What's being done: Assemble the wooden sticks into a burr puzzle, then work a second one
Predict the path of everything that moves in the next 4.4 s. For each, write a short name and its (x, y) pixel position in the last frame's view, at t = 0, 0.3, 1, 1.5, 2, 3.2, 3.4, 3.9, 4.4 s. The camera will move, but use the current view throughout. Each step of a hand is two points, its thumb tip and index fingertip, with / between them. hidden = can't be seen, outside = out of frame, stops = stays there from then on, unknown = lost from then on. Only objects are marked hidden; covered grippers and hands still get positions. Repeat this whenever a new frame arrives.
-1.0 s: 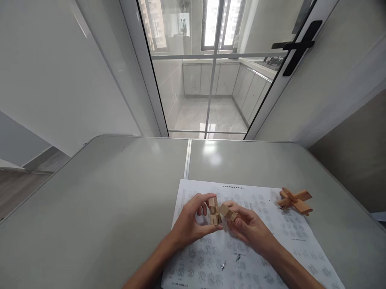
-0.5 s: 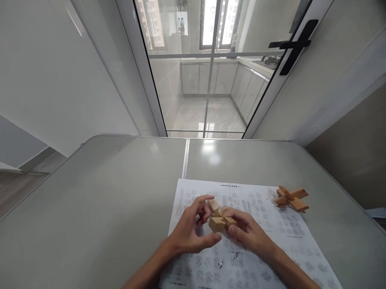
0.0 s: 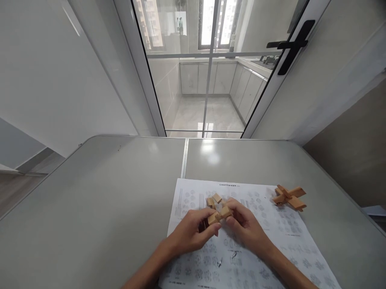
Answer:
light wooden burr puzzle assembly: (217, 210) (211, 205) (215, 205) (214, 206) (216, 208) (217, 209) (217, 209) (202, 197) (213, 212)
light notched wooden stick: (226, 211) (228, 190) (222, 210) (219, 214) (225, 204) (227, 206) (227, 208) (213, 209) hidden
left hand: (220, 227)/(217, 234) (206, 201)/(213, 200) (212, 208)/(214, 216) (215, 213)/(216, 219) (217, 214)/(214, 223) (220, 219)/(218, 224) (219, 219)/(215, 227) (198, 195)/(198, 210) (208, 204)/(203, 219)
right hand: (226, 216)/(224, 219) (235, 202)/(228, 199) (219, 215)/(224, 218) (217, 219)/(217, 218) (216, 220)/(218, 220) (219, 217)/(224, 223) (218, 218)/(222, 223) (218, 218)/(219, 213) (229, 211)/(219, 206)

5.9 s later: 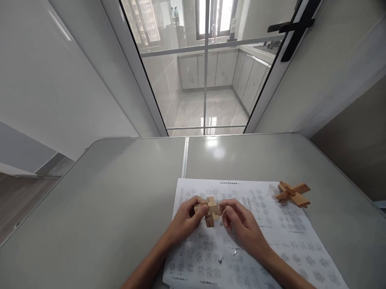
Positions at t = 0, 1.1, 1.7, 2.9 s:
light wooden burr puzzle assembly: (209, 211) (210, 212) (211, 214) (212, 221)
left hand: (208, 206)/(203, 214) (220, 232)/(213, 200) (218, 229)/(215, 204) (224, 245)/(221, 205)
right hand: (227, 208)/(219, 210) (227, 215)/(217, 205) (221, 219)/(220, 207) (222, 218)/(231, 236)

